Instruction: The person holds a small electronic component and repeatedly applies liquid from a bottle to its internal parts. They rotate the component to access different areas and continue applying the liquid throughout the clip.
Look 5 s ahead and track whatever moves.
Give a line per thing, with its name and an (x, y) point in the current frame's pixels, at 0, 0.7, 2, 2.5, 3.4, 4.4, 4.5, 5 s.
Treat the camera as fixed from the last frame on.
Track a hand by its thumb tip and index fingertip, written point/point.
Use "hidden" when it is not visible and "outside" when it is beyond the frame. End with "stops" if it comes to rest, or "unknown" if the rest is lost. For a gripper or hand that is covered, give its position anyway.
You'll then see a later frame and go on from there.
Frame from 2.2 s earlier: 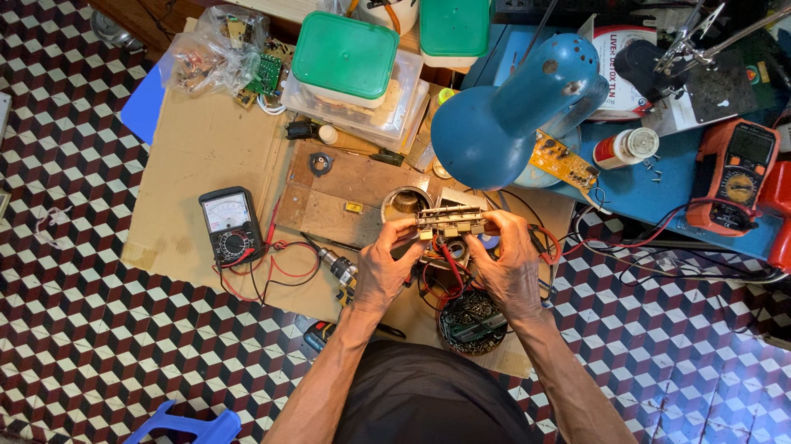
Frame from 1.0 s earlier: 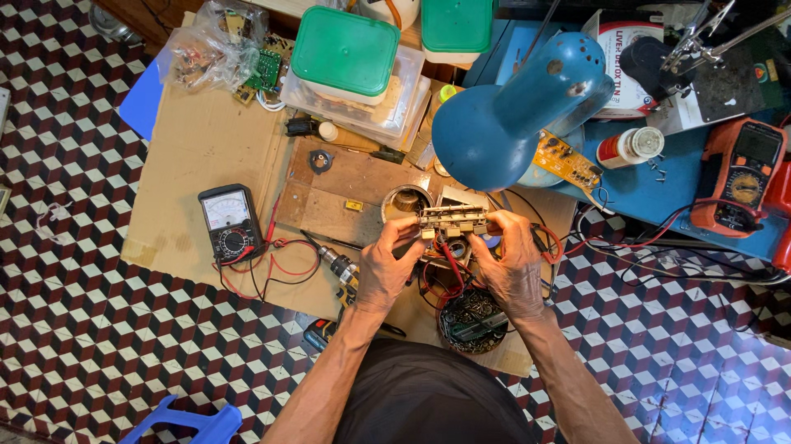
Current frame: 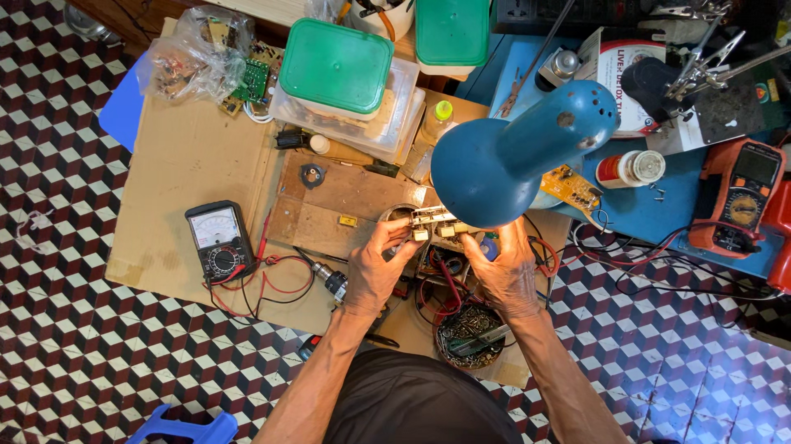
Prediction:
push-button switch assembly: (441, 222) (435, 220) (420, 198) (424, 216) (421, 227) (424, 216) stops
left hand: (416, 244)/(406, 221) (414, 241)/(403, 220) (415, 201)/(391, 179) (398, 233)/(390, 210) (386, 240)/(379, 226) (417, 222)/(390, 187) stops
right hand: (463, 237)/(483, 213) (457, 236)/(475, 217) (443, 224)/(456, 214) (458, 235)/(465, 221) (462, 239)/(465, 218) (459, 242)/(469, 224) (461, 240)/(468, 224) (460, 230)/(464, 205)

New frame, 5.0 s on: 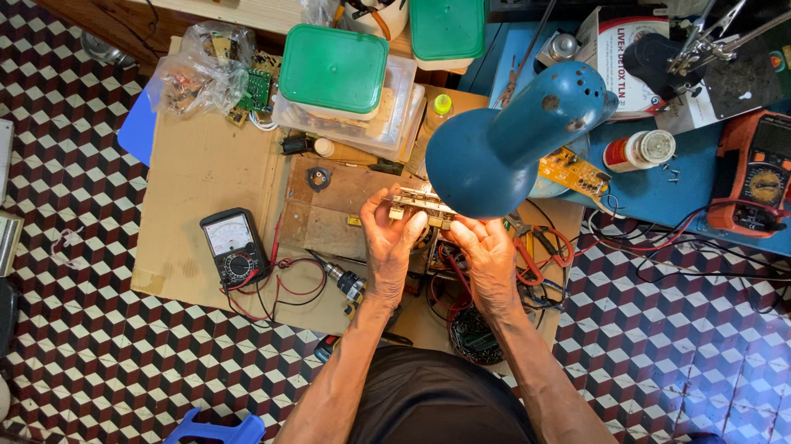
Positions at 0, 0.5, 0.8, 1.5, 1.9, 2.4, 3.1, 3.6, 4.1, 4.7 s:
push-button switch assembly: (421, 208) (421, 225) (423, 228) (429, 233) (438, 236) (437, 233) (438, 232) (439, 234) (441, 237) (438, 244)
left hand: (419, 220)/(386, 191) (426, 233)/(428, 216) (425, 226)/(426, 222) (424, 225)/(431, 218) (428, 230)/(438, 220) (422, 227)/(434, 219) (428, 228)/(435, 221) (428, 231)/(434, 222) (429, 235)/(439, 225) (433, 259)/(419, 219)
right hand: (458, 225)/(462, 199) (461, 221)/(462, 201) (460, 225)/(459, 198) (458, 223)/(450, 209) (460, 214)/(451, 205) (457, 226)/(451, 208) (459, 223)/(452, 209) (460, 228)/(456, 209) (458, 233)/(459, 215) (456, 241)/(457, 224)

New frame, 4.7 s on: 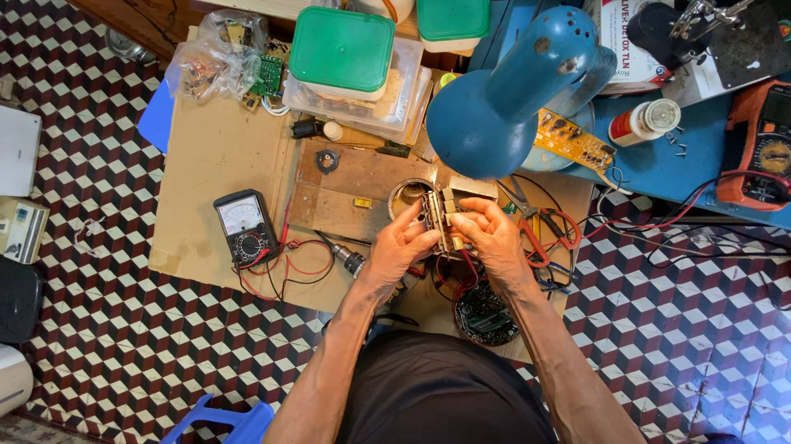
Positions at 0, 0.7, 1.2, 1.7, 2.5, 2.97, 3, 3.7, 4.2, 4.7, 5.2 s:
push-button switch assembly: (441, 222) (439, 223) (430, 214) (423, 211) (413, 224) (412, 221) (412, 220) (384, 213) (294, 254) (317, 257) (356, 204)
small clear bottle with lime-green cap: (441, 91) (441, 91) (441, 91) (441, 91) (441, 91) (441, 91) (441, 91) (441, 91) (441, 91) (427, 113) (319, 179)
left hand: (435, 233)/(423, 198) (432, 235)/(429, 200) (431, 234)/(405, 193) (432, 232)/(397, 193) (376, 208)/(395, 205) (376, 211)/(394, 203) (376, 211)/(394, 203) (353, 201)/(375, 196) (259, 252)/(279, 240) (289, 248)/(314, 243) (329, 193)/(352, 189)
right hand: (458, 218)/(460, 203) (455, 220)/(460, 201) (464, 221)/(454, 218) (432, 248)/(452, 217) (429, 254)/(443, 222) (427, 254)/(443, 218) (428, 253)/(443, 218) (586, 206)/(580, 198) (446, 203)/(446, 188) (431, 115)/(457, 93) (395, 228)/(415, 191)

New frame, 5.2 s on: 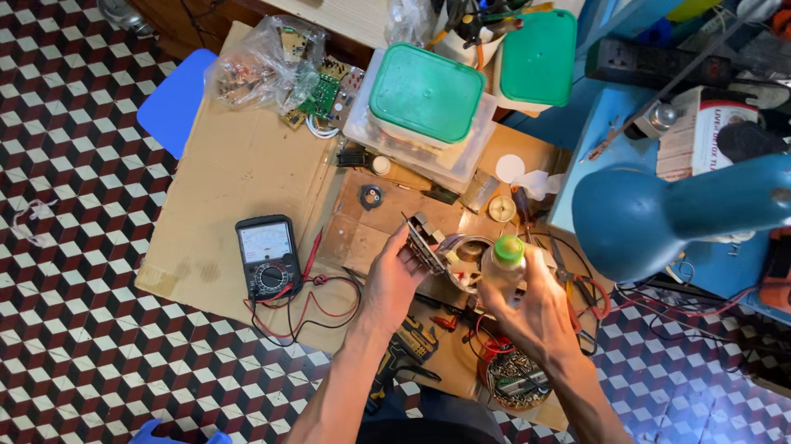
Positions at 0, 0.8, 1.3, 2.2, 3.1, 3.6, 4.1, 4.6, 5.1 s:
push-button switch assembly: (425, 244) (492, 235) stops
small clear bottle with lime-green cap: (503, 266) outside outside outside outside outside outside outside outside
left hand: (399, 230)/(419, 225) (483, 222)/(492, 213) (475, 221)/(487, 217) (471, 219)/(482, 214) (477, 220)/(490, 215) (476, 222)/(489, 221) (474, 221)/(486, 217) (470, 219)/(482, 217) (465, 217)/(481, 214)
right hand: (486, 286)/(508, 248) (540, 300)/(545, 283) (538, 289)/(539, 269) (538, 290)/(544, 276) (536, 288)/(538, 262) (538, 289)/(540, 266) (539, 299)/(546, 284) (539, 302)/(547, 297) (542, 306)/(546, 298)

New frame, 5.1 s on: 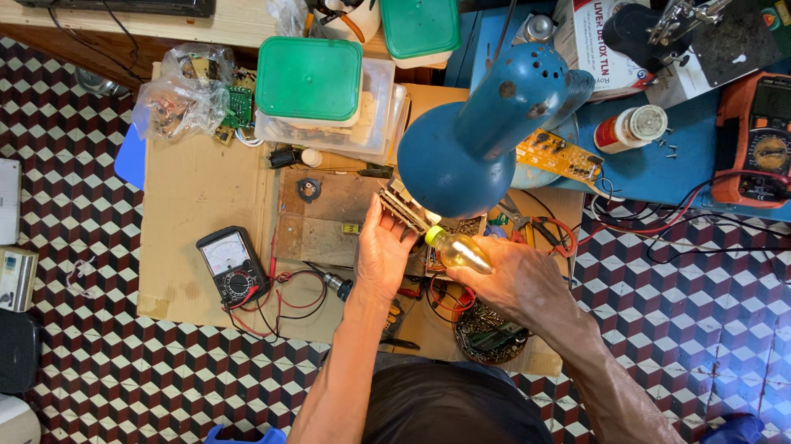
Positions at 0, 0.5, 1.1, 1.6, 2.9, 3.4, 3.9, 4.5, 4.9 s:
push-button switch assembly: (404, 208) (406, 208) (401, 209) (403, 205) (395, 202) (282, 268) (260, 311) (331, 273) (394, 242)
small clear bottle with lime-green cap: (461, 252) (466, 252) (477, 261) (468, 257) (474, 263) (382, 260) (316, 248) (296, 234) (296, 234)
left hand: (373, 197)/(396, 190) (373, 197)/(396, 191) (365, 200)/(386, 190) (367, 201)/(385, 191) (360, 200)/(376, 187) (244, 278)/(266, 259) (218, 326)/(240, 301) (300, 269)/(325, 250) (356, 237)/(379, 221)
right hand: (453, 270)/(470, 260) (457, 273)/(478, 268) (467, 279)/(487, 268) (463, 275)/(470, 252) (468, 281)/(482, 263) (386, 283)/(393, 232) (318, 246)/(315, 219) (356, 320)/(363, 273) (409, 279)/(421, 241)

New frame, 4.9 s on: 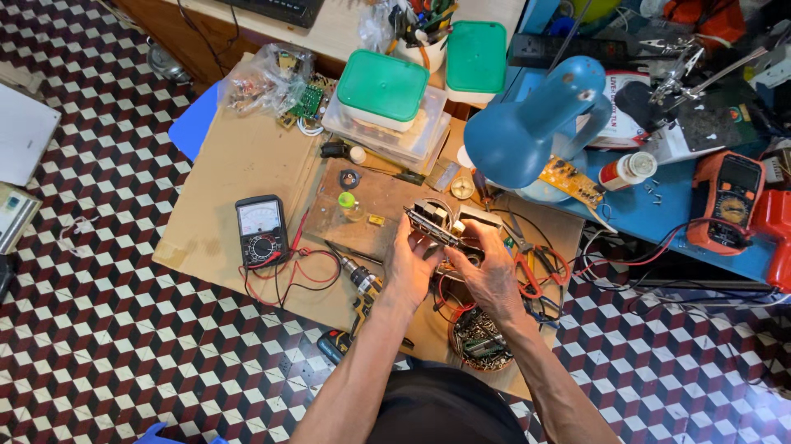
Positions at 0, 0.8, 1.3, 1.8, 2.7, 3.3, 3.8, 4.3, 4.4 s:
push-button switch assembly: (435, 226) (462, 220) (463, 221) (456, 219) (450, 218) (451, 220) (424, 223) (317, 237) (311, 228)
left hand: (401, 218)/(418, 214) (429, 209)/(433, 207) (430, 208)/(439, 205) (423, 208)/(432, 202) (427, 209)/(420, 215) (427, 210)/(421, 214) (397, 211)/(405, 210) (308, 237)/(308, 235) (303, 230)/(302, 229)
right hand: (447, 251)/(464, 222) (470, 240)/(488, 207) (472, 241)/(490, 210) (472, 244)/(482, 213) (479, 238)/(469, 229) (478, 238)/(465, 231) (455, 240)/(444, 234) (369, 248)/(365, 245) (368, 234)/(379, 215)

